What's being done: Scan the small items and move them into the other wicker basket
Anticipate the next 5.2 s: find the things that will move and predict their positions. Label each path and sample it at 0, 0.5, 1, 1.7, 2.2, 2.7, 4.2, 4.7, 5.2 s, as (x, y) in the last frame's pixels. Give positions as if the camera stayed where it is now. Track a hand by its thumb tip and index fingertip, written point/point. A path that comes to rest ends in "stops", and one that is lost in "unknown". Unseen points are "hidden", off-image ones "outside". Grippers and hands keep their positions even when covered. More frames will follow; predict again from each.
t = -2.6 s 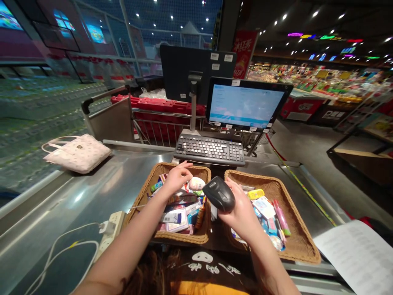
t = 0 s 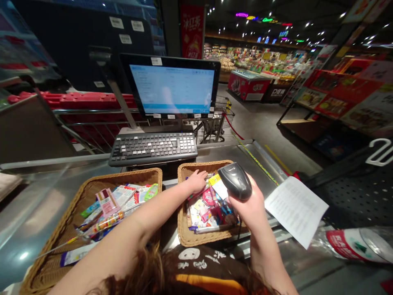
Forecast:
black handheld barcode scanner: (235, 181) (237, 179) (230, 178) (225, 179) (199, 187) (174, 202) (151, 212) (148, 217) (193, 203)
pink candy tube with green cap: hidden hidden (204, 173) (200, 178) (170, 162) (144, 166) (125, 198) (129, 216) (128, 218)
left hand: (203, 190)/(207, 188) (211, 195)/(212, 190) (205, 179)/(207, 175) (192, 186)/(191, 186) (161, 168)/(160, 164) (132, 171)/(133, 166) (116, 204)/(119, 198) (122, 222)/(123, 218) (156, 202)/(158, 193)
right hand: (230, 191)/(235, 171) (232, 188)/(237, 168) (224, 187)/(232, 166) (219, 190)/(229, 167) (198, 198)/(199, 175) (179, 216)/(171, 190) (153, 227)/(149, 204) (155, 231)/(143, 212) (193, 217)/(191, 192)

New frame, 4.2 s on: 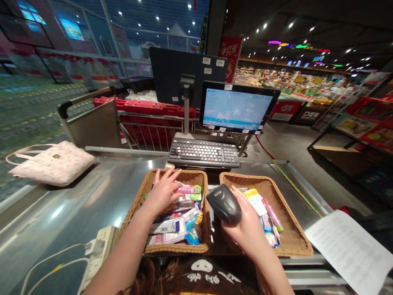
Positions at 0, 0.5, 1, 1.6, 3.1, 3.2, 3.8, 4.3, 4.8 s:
black handheld barcode scanner: (223, 204) (217, 208) (257, 206) (302, 197) (267, 193) (261, 191) (248, 195) (244, 195) (226, 193)
pink candy tube with green cap: (188, 189) (185, 206) (184, 208) stops
flat white packet with red edge: hidden hidden hidden hidden (234, 166) (230, 165) (217, 162) (212, 165) (190, 181)
left hand: (181, 192)/(183, 188) (180, 209)/(180, 206) (209, 199)/(210, 192) (265, 216)/(259, 193) (219, 176)/(223, 156) (214, 175)/(219, 155) (203, 171)/(208, 152) (199, 174)/(204, 154) (183, 190)/(186, 172)
right hand: (226, 217)/(223, 197) (223, 222)/(214, 203) (257, 218)/(255, 195) (294, 204)/(300, 190) (264, 202)/(267, 181) (259, 202)/(261, 180) (249, 208)/(246, 184) (245, 208)/(243, 183) (228, 206)/(225, 185)

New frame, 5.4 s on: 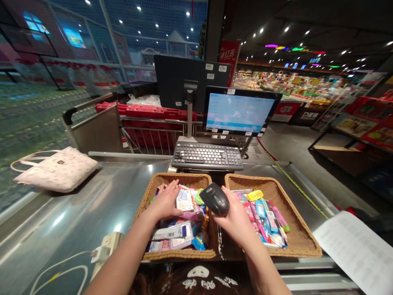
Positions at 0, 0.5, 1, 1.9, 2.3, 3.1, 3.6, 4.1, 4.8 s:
black handheld barcode scanner: (215, 199) (241, 200) (306, 202) (310, 201) (305, 198) (258, 189) (251, 198) (249, 202) (233, 203)
flat white packet with red edge: (185, 199) (189, 198) (192, 196) stops
long thin pink candy stick: hidden hidden hidden (270, 207) (267, 178) (233, 164) (231, 165) (227, 169) (198, 189)
left hand: (183, 213)/(182, 191) (214, 199)/(215, 186) (261, 208)/(268, 206) (258, 202)/(255, 200) (253, 180)/(245, 177) (213, 166)/(207, 167) (211, 166)/(204, 166) (208, 170)/(202, 171) (186, 190)/(181, 192)
right hand: (218, 213)/(213, 196) (244, 214)/(239, 192) (301, 212)/(301, 197) (304, 209)/(306, 193) (298, 206)/(306, 187) (260, 202)/(257, 182) (254, 214)/(248, 192) (253, 216)/(246, 194) (236, 216)/(230, 198)

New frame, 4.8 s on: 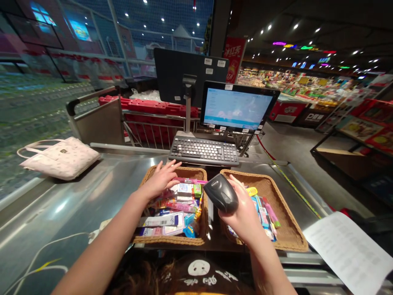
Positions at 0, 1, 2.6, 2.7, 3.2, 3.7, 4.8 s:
black handheld barcode scanner: (221, 193) (233, 196) (315, 201) (314, 200) (306, 199) (303, 200) (289, 197)
pink candy tube with green cap: (271, 212) (271, 212) (269, 211) (268, 211) (259, 206) (258, 207) (253, 185)
left hand: (180, 181)/(175, 183) (201, 181)/(202, 177) (263, 206)/(262, 206) (263, 206)/(260, 205) (252, 202)/(253, 203) (256, 207)/(252, 205) (241, 182)/(244, 180)
right hand: (223, 206)/(218, 189) (236, 211)/(233, 189) (302, 205)/(315, 193) (301, 204)/(313, 193) (299, 206)/(308, 192) (296, 207)/(301, 195) (284, 206)/(293, 189)

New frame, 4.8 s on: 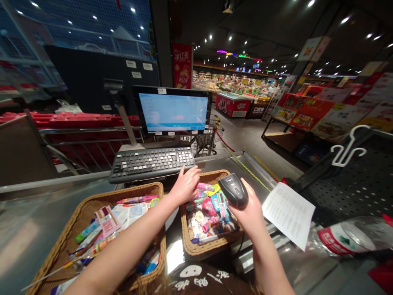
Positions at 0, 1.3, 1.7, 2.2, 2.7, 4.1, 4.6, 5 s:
black handheld barcode scanner: (233, 190) (171, 179) (163, 184) (166, 187) (163, 192) (200, 181) (226, 173) (230, 171)
pink candy tube with green cap: (206, 188) (151, 165) (150, 164) (149, 167) (139, 183) (148, 201) (137, 204) (137, 204)
left hand: (195, 187)/(198, 185) (140, 170)/(144, 164) (136, 170)/(142, 163) (134, 172)/(140, 165) (120, 191)/(127, 184) (144, 200)/(145, 199) (196, 203)/(199, 202) (198, 205)/(203, 205)
right hand: (230, 201)/(236, 182) (168, 192)/(170, 173) (162, 195)/(160, 180) (165, 199)/(164, 183) (161, 203)/(163, 185) (195, 193)/(197, 183) (221, 183)/(224, 171) (226, 181)/(227, 172)

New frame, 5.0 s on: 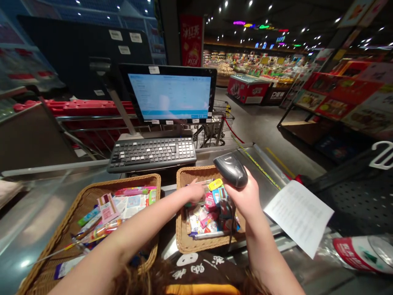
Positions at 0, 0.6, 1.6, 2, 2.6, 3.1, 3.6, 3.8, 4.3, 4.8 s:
black handheld barcode scanner: (231, 170) (224, 167) (221, 165) (206, 168) (155, 189) (139, 195) (135, 196) (135, 195) (130, 199) (136, 201)
teal, pink and green candy tube: (204, 185) (197, 190) (195, 173) (166, 151) (138, 140) (123, 143) (119, 147) (116, 155) (111, 176) (125, 197)
left hand: (198, 198)/(203, 199) (191, 212)/(202, 196) (184, 174)/(182, 175) (149, 152)/(150, 155) (114, 143)/(117, 150) (95, 146)/(100, 153) (89, 150)/(95, 158) (88, 158)/(94, 164) (87, 179)/(92, 184) (112, 194)/(111, 203)
right hand: (225, 181)/(228, 171) (219, 177)/(220, 166) (216, 175)/(219, 160) (201, 180)/(205, 160) (157, 201)/(151, 177) (141, 209)/(131, 186) (140, 209)/(129, 187) (139, 209)/(129, 188) (134, 214)/(125, 194) (140, 217)/(131, 197)

